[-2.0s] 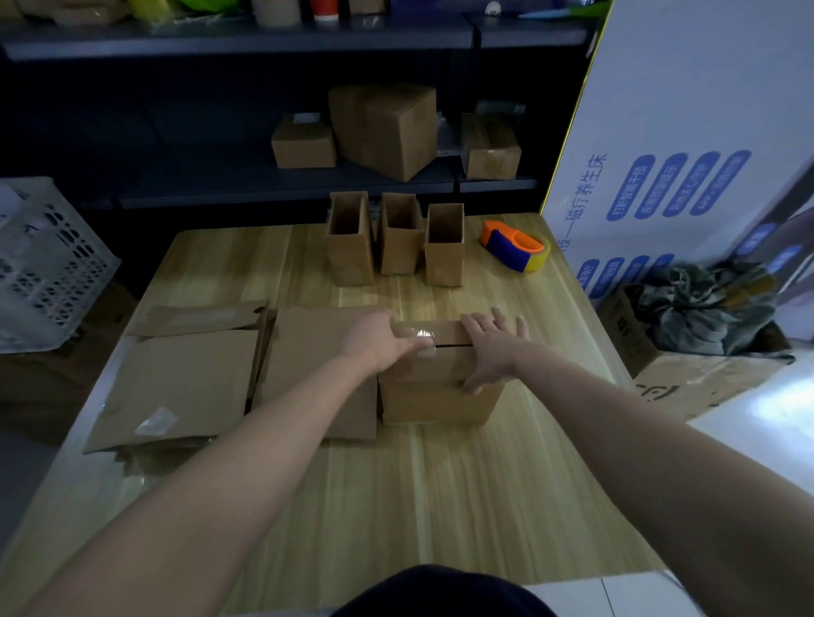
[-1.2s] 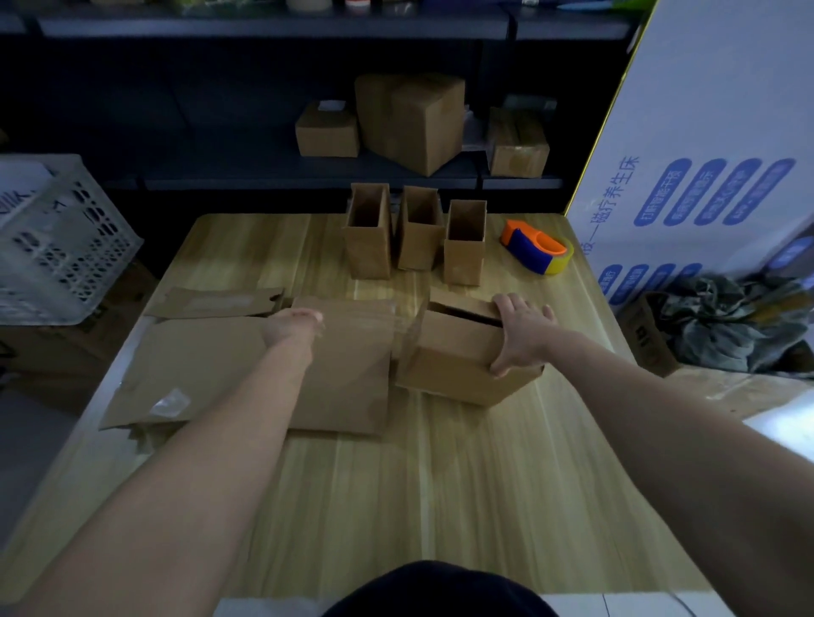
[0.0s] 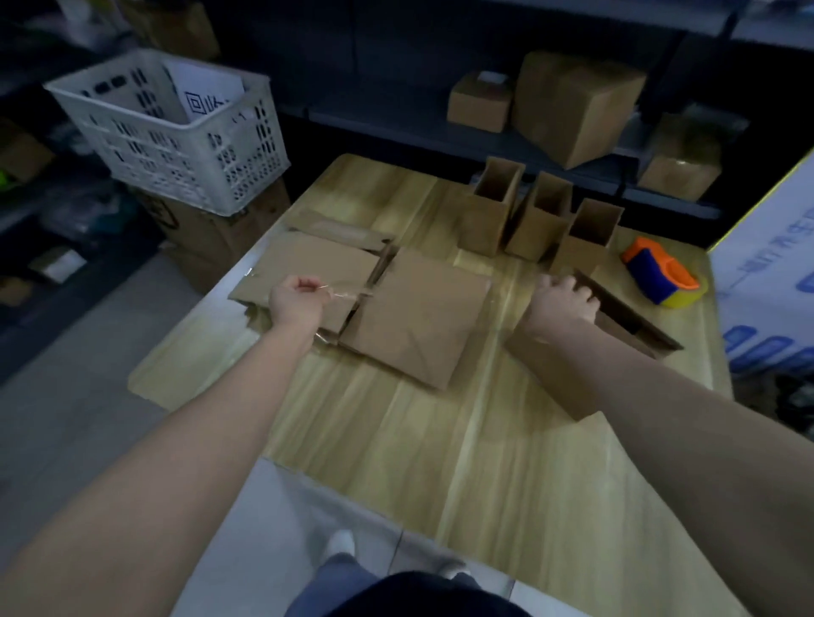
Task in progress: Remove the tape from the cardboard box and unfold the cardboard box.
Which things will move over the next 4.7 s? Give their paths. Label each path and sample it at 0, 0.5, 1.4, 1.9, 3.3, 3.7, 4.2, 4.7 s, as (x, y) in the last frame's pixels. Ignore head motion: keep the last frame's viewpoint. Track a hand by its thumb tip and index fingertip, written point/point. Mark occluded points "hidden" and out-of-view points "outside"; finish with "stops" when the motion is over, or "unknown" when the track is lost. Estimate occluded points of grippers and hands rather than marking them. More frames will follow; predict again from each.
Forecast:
large brown cardboard box: (591, 346) (527, 277) (368, 316) (367, 320) (368, 329) (373, 319) (381, 307) (419, 289)
long strip of clear tape: (346, 294) (296, 325) (321, 344) (313, 341) (310, 344) (327, 343) stops
left hand: (327, 294)/(323, 285) (260, 293)/(249, 286) (266, 370)/(277, 370) (250, 374)/(266, 377) (264, 358)/(263, 359) (295, 288)/(289, 304) (353, 269)/(352, 269) (377, 250)/(383, 243)
right hand: (536, 319)/(548, 282) (476, 260)/(478, 248) (367, 306)/(365, 271) (359, 311)/(354, 272) (356, 319)/(342, 284) (359, 304)/(342, 285) (352, 334)/(345, 323) (455, 249)/(462, 220)

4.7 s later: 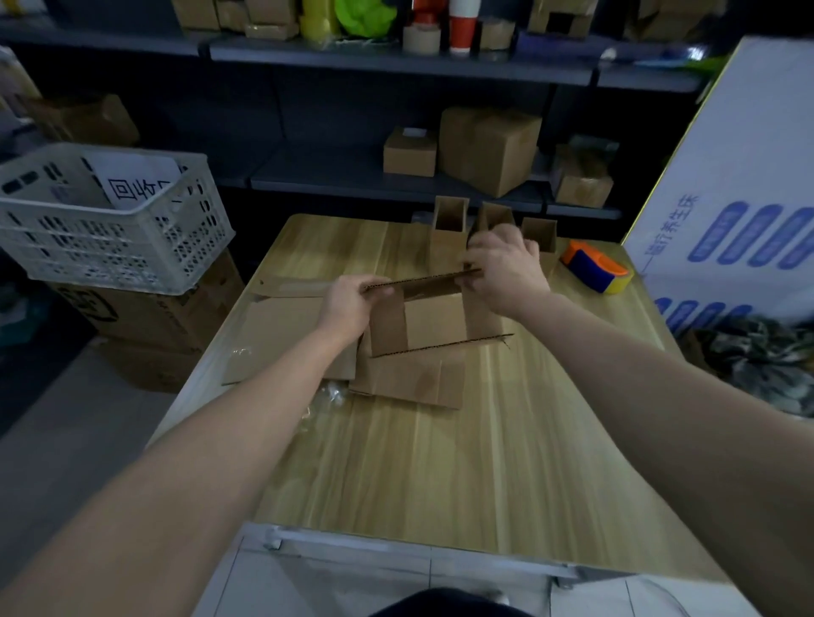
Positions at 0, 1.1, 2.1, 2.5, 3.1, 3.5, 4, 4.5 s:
large brown cardboard box: (435, 315) (447, 288) (458, 315) (461, 315) (449, 327) (418, 340) (414, 343) (412, 346)
left hand: (390, 288)/(391, 282) (382, 267)/(393, 291) (394, 272)/(404, 267) (402, 285)/(407, 305) (416, 335)/(393, 321) (378, 335)/(369, 319) (397, 350)/(383, 318) (385, 349)/(381, 320)
right hand: (463, 273)/(460, 248) (467, 277)/(512, 259) (511, 273)/(537, 297) (518, 297)/(531, 301) (495, 341)/(497, 343) (457, 350)/(468, 354) (426, 351)/(457, 325) (426, 342)/(455, 344)

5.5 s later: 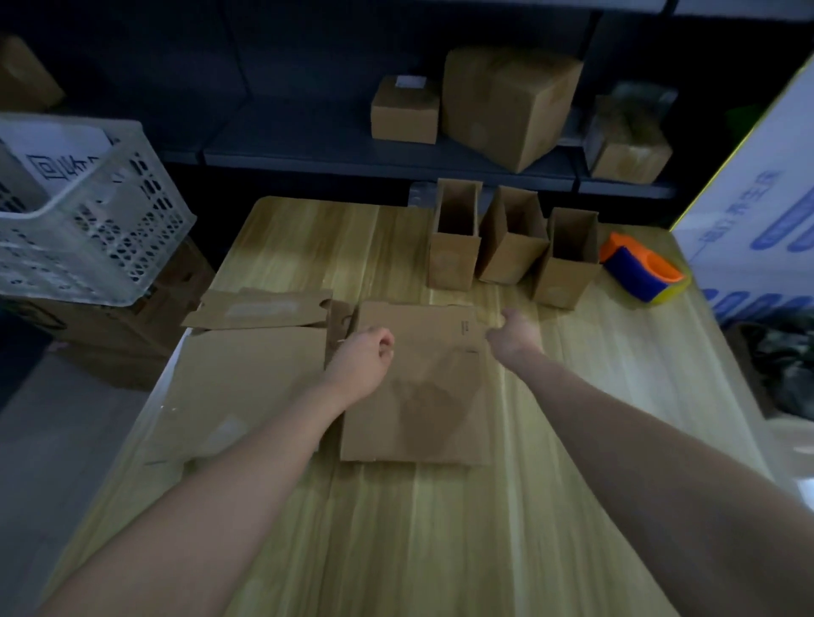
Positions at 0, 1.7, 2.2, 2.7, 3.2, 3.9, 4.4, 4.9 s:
small brown cardboard box: (567, 258) (605, 394) (639, 424) (647, 428) (636, 433) (677, 420) (666, 394) (632, 402)
strip of clear tape: hidden hidden hidden (720, 444) (651, 442) (572, 439) (617, 468) (582, 485)
left hand: (389, 346)/(393, 341) (618, 337)/(629, 339) (695, 361)/(678, 362) (629, 397)/(623, 391) (691, 433)/(671, 414) (523, 422)/(503, 408) (556, 463)/(568, 474) (535, 481)/(510, 463)
right hand: (494, 330)/(507, 309) (677, 348)/(665, 348) (648, 438)/(643, 335) (713, 453)/(672, 373) (690, 456)/(637, 370) (741, 465)/(716, 381) (713, 421)/(743, 361) (676, 431)/(702, 369)

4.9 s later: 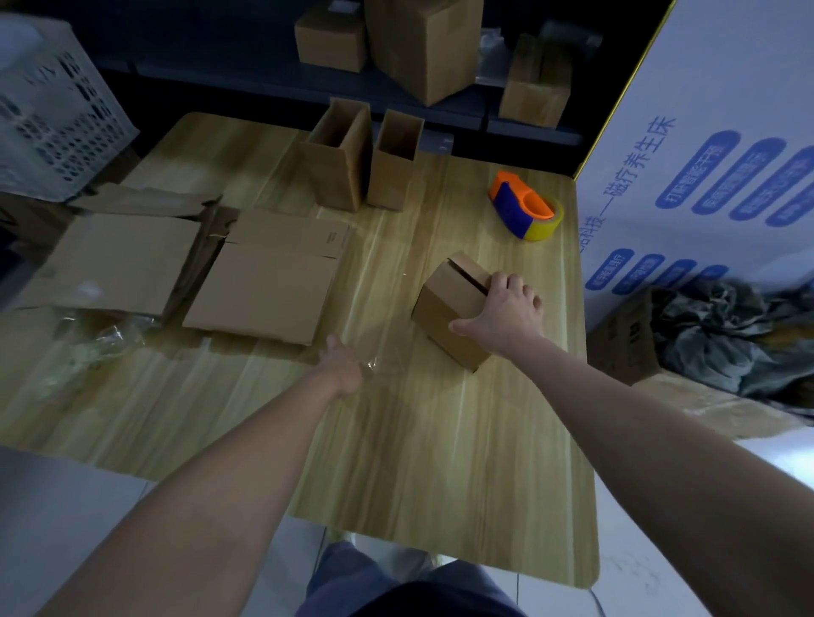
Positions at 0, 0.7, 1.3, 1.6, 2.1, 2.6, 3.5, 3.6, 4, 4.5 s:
small brown cardboard box: (458, 312) (449, 334) (457, 344) (451, 349) (457, 343) (463, 324) (477, 345) (460, 341) (442, 325) (387, 330)
crumpled scrap of clear tape: hidden hidden hidden hidden hidden hidden hidden hidden (489, 401) (479, 358)
left hand: (350, 364)/(340, 352) (404, 303)/(400, 294) (438, 304)/(421, 309) (453, 339)/(422, 305) (438, 294)/(423, 307) (426, 272)/(424, 301) (432, 305)/(432, 298) (415, 301)/(417, 296) (388, 296)/(392, 287) (340, 287)/(328, 279)
right hand: (452, 322)/(496, 275) (437, 334)/(477, 297) (481, 297)/(484, 330) (473, 300)/(470, 323) (481, 303)/(491, 303) (486, 312)/(525, 284) (519, 318)/(514, 324) (507, 345)/(497, 338) (510, 325)/(508, 321) (551, 315)/(546, 313)

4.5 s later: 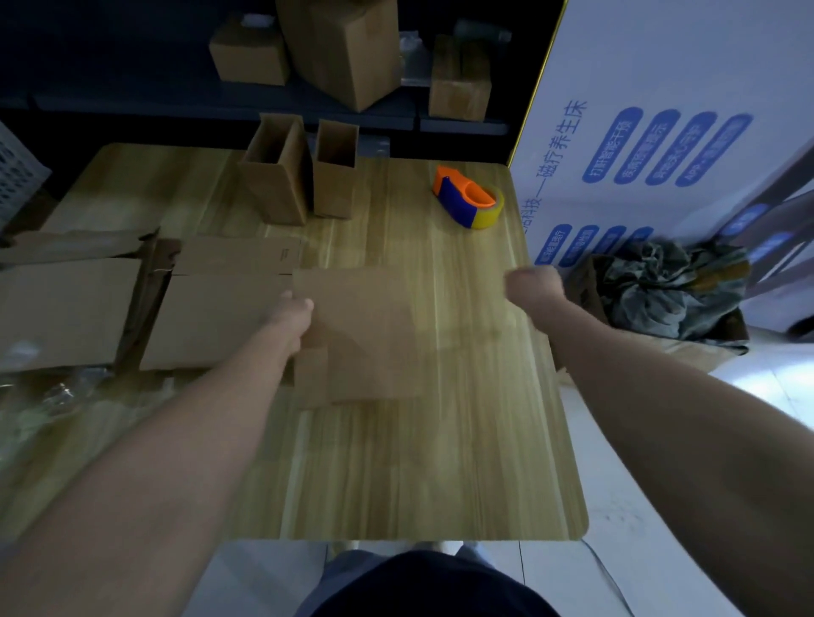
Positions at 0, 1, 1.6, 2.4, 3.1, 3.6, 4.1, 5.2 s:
small brown cardboard box: (356, 336) (384, 391) (381, 391) stops
narrow brown cardboard box: (276, 169) (276, 169) (276, 169) (276, 169) (276, 169) (276, 169) (272, 166) (116, 199)
crumpled scrap of clear tape: (449, 348) (420, 279) (425, 290) (425, 290) (370, 255) (265, 228) (161, 195) (51, 441)
left hand: (302, 302)/(288, 295) (352, 364)/(334, 351) (363, 408)/(363, 335) (378, 363)/(360, 317) (369, 259)/(367, 256) (236, 227)/(231, 221) (137, 197)/(131, 189) (3, 409)/(16, 399)
right hand: (508, 295)/(503, 294) (445, 261)/(440, 255) (410, 380)/(430, 308) (445, 318)/(444, 287) (379, 232)/(364, 242) (269, 187)/(264, 190) (261, 184)/(259, 151) (101, 174)/(110, 167)

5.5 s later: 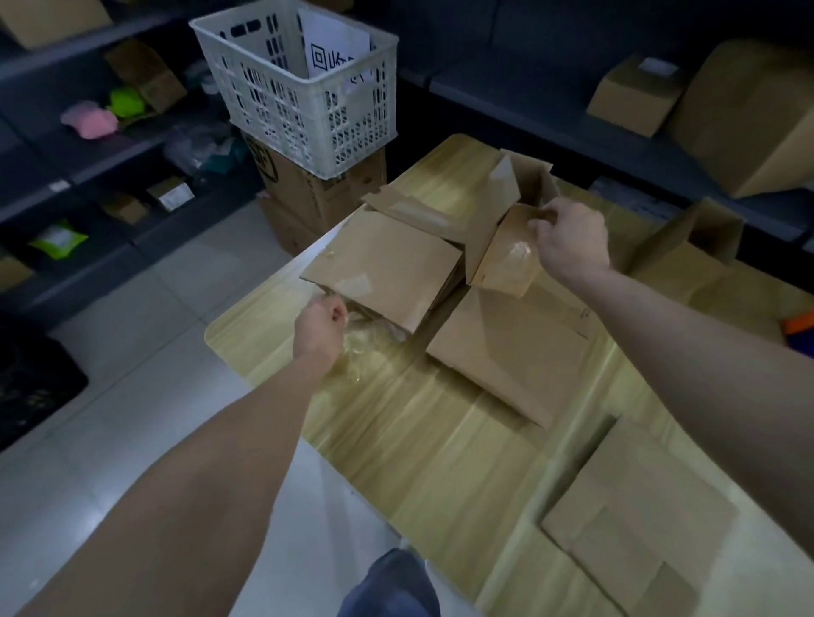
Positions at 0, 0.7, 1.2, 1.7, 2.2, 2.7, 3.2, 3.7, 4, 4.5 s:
narrow brown cardboard box: (509, 225) (473, 231) (505, 253) (665, 295) (735, 359) outside (792, 428) (790, 404) (773, 394) (782, 423)
crumpled scrap of clear tape: (352, 365) (371, 397) (371, 397) hidden hidden hidden hidden hidden hidden hidden
short piece of clear tape: (518, 253) hidden hidden hidden hidden (722, 329) (745, 343) (768, 358) (782, 367) hidden
left hand: (330, 316)/(343, 320) (353, 336)/(346, 328) (473, 286)/(454, 251) (653, 297)/(650, 269) (755, 333)/(761, 341) (696, 290)/(714, 285) outside outside (774, 339)/(769, 339) outside/(763, 381)
right hand: (538, 212)/(541, 203) (503, 220)/(503, 216) (562, 213)/(571, 209) (749, 272)/(762, 297) outside outside outside outside outside outside

